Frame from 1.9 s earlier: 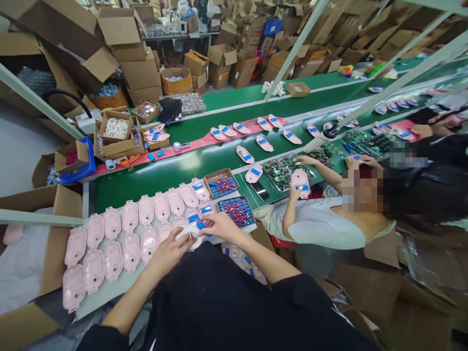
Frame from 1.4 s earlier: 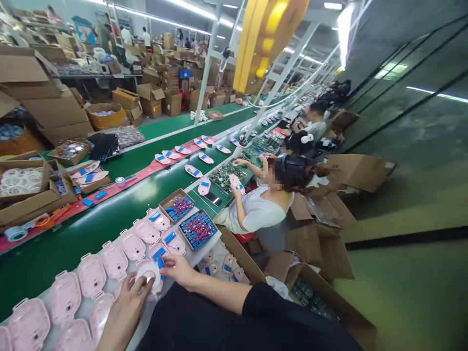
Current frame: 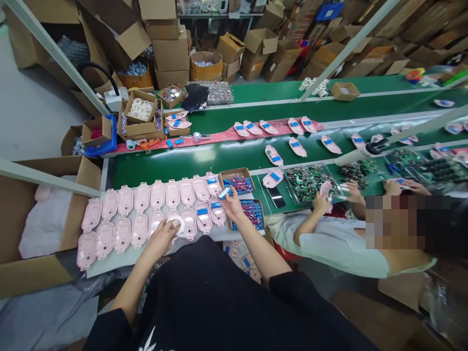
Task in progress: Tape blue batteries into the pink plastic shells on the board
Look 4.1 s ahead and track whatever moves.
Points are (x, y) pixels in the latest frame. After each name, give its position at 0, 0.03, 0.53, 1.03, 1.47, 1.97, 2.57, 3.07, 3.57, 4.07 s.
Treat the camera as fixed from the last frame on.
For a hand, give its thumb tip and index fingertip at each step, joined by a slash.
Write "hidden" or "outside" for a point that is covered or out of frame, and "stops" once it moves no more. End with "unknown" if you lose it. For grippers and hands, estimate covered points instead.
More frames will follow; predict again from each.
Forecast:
white tape roll: (175, 224) (173, 223) (163, 238) (163, 247) (161, 248) (162, 217) (164, 233) (173, 232) (194, 234) (189, 233)
blue battery: (224, 193) (223, 192) (207, 183) (204, 184) (201, 185) stops
blue battery: hidden hidden hidden hidden hidden hidden hidden (228, 176) (211, 231) (200, 229)
left hand: (173, 235)/(182, 227) (171, 235)/(180, 227) (164, 247)/(169, 238) (167, 255)/(169, 245) (166, 254)/(166, 246) (163, 226)/(167, 218) (168, 243)/(171, 234) (173, 246)/(179, 236) (183, 245)/(200, 237) (184, 243)/(194, 239)
right hand: (225, 193)/(229, 187) (223, 192)/(227, 187) (202, 184)/(204, 180) (203, 187)/(198, 187) (201, 188)/(196, 188) (178, 234)/(176, 233) (226, 183)/(227, 181) (231, 179)/(232, 174) (207, 231)/(207, 223) (197, 234)/(197, 227)

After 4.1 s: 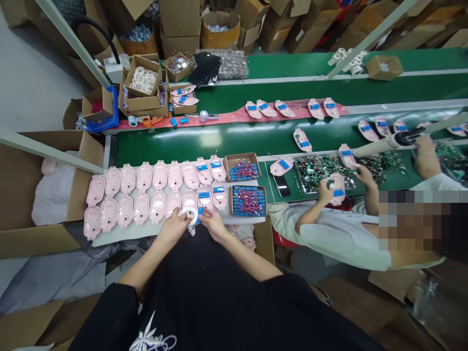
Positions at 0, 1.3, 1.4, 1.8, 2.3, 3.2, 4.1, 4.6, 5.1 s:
white tape roll: (189, 214) (150, 233) (149, 237) (152, 235) (151, 233) (156, 234) (151, 232) (157, 208) (164, 183)
blue battery: (200, 212) (185, 173) stops
left hand: (184, 223)/(194, 221) (156, 239)/(157, 232) (155, 242)/(157, 235) (156, 241)/(157, 234) (156, 238)/(158, 232) (161, 239)/(162, 232) (155, 236)/(157, 230) unknown
right hand: (198, 216)/(198, 210) (193, 176)/(186, 174) (193, 176)/(186, 175) (195, 175)/(188, 167) (203, 175)/(197, 174) (205, 180)/(201, 178) unknown

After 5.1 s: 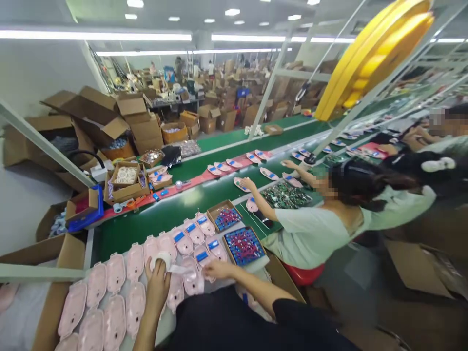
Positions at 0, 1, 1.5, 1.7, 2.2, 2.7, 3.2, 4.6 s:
white tape roll: (161, 262) (177, 306) (187, 294) (186, 297) (178, 297) (164, 321) (162, 318) (175, 304)
blue battery: hidden (216, 224) (200, 284) (199, 294) (202, 249) (187, 276) (183, 278) (189, 274)
left hand: (165, 273)/(168, 267) (182, 318)/(185, 306) (184, 311)/(194, 295) (184, 310)/(191, 295) (187, 309)/(186, 297) (173, 330)/(172, 323) (172, 323)/(170, 315) (179, 311)/(180, 304)
right hand: (207, 274)/(208, 278) (219, 218)/(215, 219) (193, 276)/(193, 277) (191, 284)/(190, 282) (197, 256)/(200, 248) (194, 277)/(189, 277) (191, 285)/(183, 277) (220, 225)/(219, 224)

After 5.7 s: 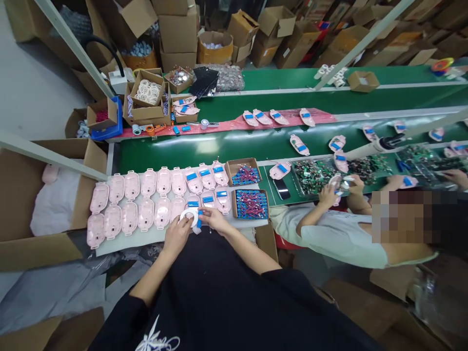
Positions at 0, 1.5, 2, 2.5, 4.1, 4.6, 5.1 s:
white tape roll: (189, 217) (148, 231) (161, 202) (171, 205) (190, 208) (189, 205) (179, 214)
blue battery: (200, 218) hidden (176, 206) stops
blue battery: hidden hidden hidden hidden (214, 193) (200, 201) (236, 170)
left hand: (188, 226)/(194, 218) (147, 242)/(151, 234) (160, 209)/(164, 203) (177, 211)/(175, 207) (189, 217)/(194, 212) (188, 215)/(194, 210) (183, 220)/(186, 216)

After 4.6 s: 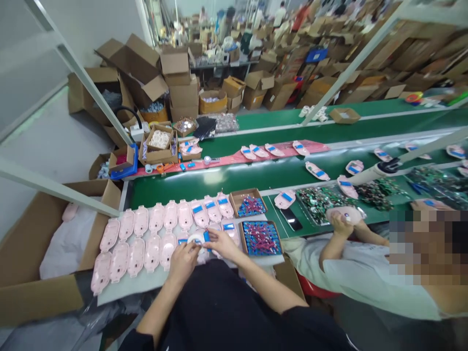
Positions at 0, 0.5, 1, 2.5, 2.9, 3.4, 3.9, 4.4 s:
white tape roll: (196, 241) (186, 251) (184, 247) (148, 262) (170, 229) (200, 244) (198, 241) (210, 242)
blue battery: (207, 237) (238, 205) (209, 237) (183, 211) stops
blue battery: hidden hidden hidden hidden hidden hidden (245, 223) (224, 238)
left hand: (196, 252)/(201, 247) (191, 258)/(194, 254) (189, 255)/(191, 250) (153, 267)/(154, 260) (175, 234)/(179, 228) (205, 250)/(203, 251) (201, 247)/(202, 241) (207, 253)/(215, 250)
right hand: (202, 247)/(202, 232) (239, 201)/(245, 203) (206, 243)/(212, 239) (188, 222)/(181, 214) (192, 257)/(193, 262) (242, 213)/(239, 210) (246, 212)/(240, 212) (222, 243)/(221, 227)

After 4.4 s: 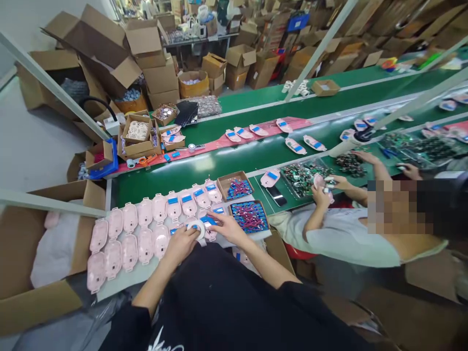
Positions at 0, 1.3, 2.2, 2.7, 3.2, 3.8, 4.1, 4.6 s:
white tape roll: (196, 229) (127, 284) (156, 237) (179, 238) (190, 233) (191, 237) (190, 239) (182, 245)
blue battery: (208, 223) (155, 238) (158, 237) stops
blue battery: hidden hidden hidden hidden (214, 218) (206, 239) (200, 239) (190, 227)
left hand: (194, 239)/(201, 235) (132, 290)/(133, 284) (154, 245)/(158, 237) (179, 246)/(184, 239) (185, 242)/(193, 235) (188, 246)/(196, 241) (188, 247)/(193, 244) (187, 254)/(188, 249)
right hand: (206, 228)/(205, 213) (163, 239)/(159, 238) (175, 256)/(181, 263) (231, 201)/(228, 200) (212, 214)/(212, 213) (204, 239)/(197, 227) (197, 238)/(193, 231) (189, 222)/(193, 219)

